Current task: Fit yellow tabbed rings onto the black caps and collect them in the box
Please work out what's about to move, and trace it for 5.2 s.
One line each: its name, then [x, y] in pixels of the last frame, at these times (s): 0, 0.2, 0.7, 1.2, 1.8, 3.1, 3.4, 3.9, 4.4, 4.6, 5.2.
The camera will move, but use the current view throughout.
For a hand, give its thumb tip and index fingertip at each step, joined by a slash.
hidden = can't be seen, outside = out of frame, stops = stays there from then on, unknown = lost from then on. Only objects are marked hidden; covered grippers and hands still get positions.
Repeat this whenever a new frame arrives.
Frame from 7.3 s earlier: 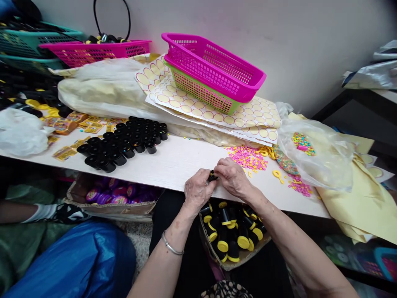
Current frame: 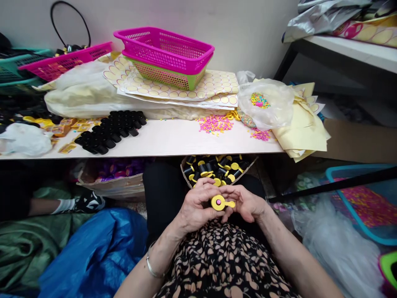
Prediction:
black cap: [216, 202] [217, 201] [217, 201] [219, 207] [208, 200] hidden hidden hidden hidden hidden hidden
yellow tabbed ring: [219, 202] [219, 201] [219, 201] [221, 206] [210, 199] hidden hidden hidden hidden hidden hidden
black cap: hidden hidden hidden hidden hidden hidden [162, 137] [186, 142] stops
left hand: [229, 214]/[227, 200] [228, 214]/[228, 200] [227, 213]/[227, 201] [224, 209]/[231, 206] [211, 201]/[216, 197] [136, 128]/[130, 135] [166, 138]/[164, 142] [190, 146]/[187, 143] [189, 144]/[188, 144] [188, 145]/[187, 146] [187, 146]/[186, 147]
right hand: [246, 222]/[216, 193] [234, 214]/[216, 192] [233, 209]/[216, 189] [219, 220]/[209, 197] [203, 207]/[199, 196] [225, 135]/[222, 134] [222, 131]/[220, 134] [224, 136]/[223, 139] [202, 135]/[200, 138] [187, 139]/[186, 142] [188, 140]/[187, 144]

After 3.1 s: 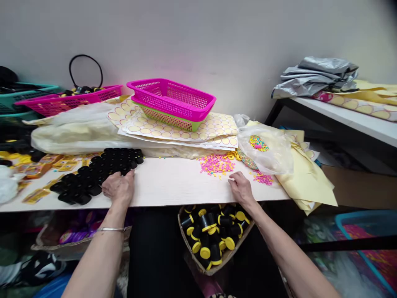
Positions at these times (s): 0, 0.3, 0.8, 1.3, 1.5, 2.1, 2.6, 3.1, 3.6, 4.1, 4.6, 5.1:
black cap: hidden [163, 182] [189, 189] [190, 188] [189, 190] [188, 190] [188, 191] [189, 189] [189, 189] [190, 188] [189, 189] [185, 192]
yellow tabbed ring: hidden hidden hidden hidden hidden hidden hidden hidden [229, 155] [235, 177] [200, 177] [184, 187]
left hand: [134, 171]/[126, 178] [167, 185]/[164, 188] [194, 194]/[190, 190] [194, 193]/[192, 191] [192, 194]/[191, 194] [191, 194]/[190, 195] [191, 193]/[190, 193] [192, 191]/[189, 191] [192, 191]/[190, 190] [195, 193]/[190, 190] [195, 193]/[191, 193] [186, 197]/[185, 201]
right hand: [231, 181]/[228, 179] [227, 174]/[225, 176] [229, 180]/[228, 182] [208, 182]/[206, 185] [191, 187]/[190, 191] [192, 187]/[191, 192] [190, 188]/[189, 192] [237, 164]/[235, 162] [233, 159]/[231, 160] [233, 180]/[236, 176] [202, 183]/[203, 180] [187, 192]/[188, 193]

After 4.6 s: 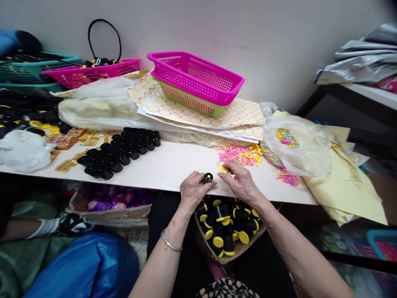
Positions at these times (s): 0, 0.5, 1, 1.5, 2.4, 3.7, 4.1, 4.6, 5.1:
black cap: [208, 178] [203, 180] [205, 178] [206, 179] [206, 178] [241, 260] [256, 271] hidden hidden
yellow tabbed ring: [222, 167] [204, 175] [205, 174] [207, 175] [206, 173] [243, 259] [258, 268] hidden hidden
left hand: [214, 182]/[209, 182] [204, 185]/[204, 190] [211, 170]/[206, 174] [209, 169]/[207, 175] [213, 169]/[207, 176] [251, 276]/[255, 248] [260, 280]/[268, 271] [235, 235]/[241, 220] [188, 192]/[191, 188]
right hand: [224, 173]/[225, 171] [207, 181]/[207, 182] [206, 177]/[208, 174] [208, 169]/[209, 175] [206, 178]/[211, 176] [258, 257]/[238, 249] [260, 296]/[246, 260] [251, 225]/[255, 212] [261, 213]/[264, 205]

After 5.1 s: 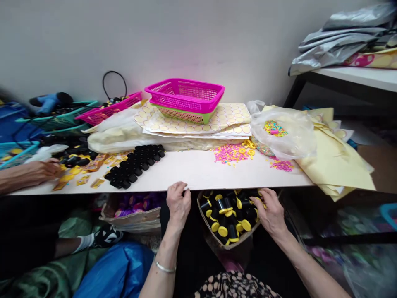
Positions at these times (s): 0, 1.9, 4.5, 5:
cardboard box of black and yellow caps: [230, 216] [220, 215] [223, 208] [221, 206]
left hand: [187, 188]/[189, 185] [194, 176]/[187, 165] unknown
right hand: [253, 198]/[256, 190] [222, 174]/[220, 177] [233, 233]/[235, 239] [231, 236]/[229, 241]

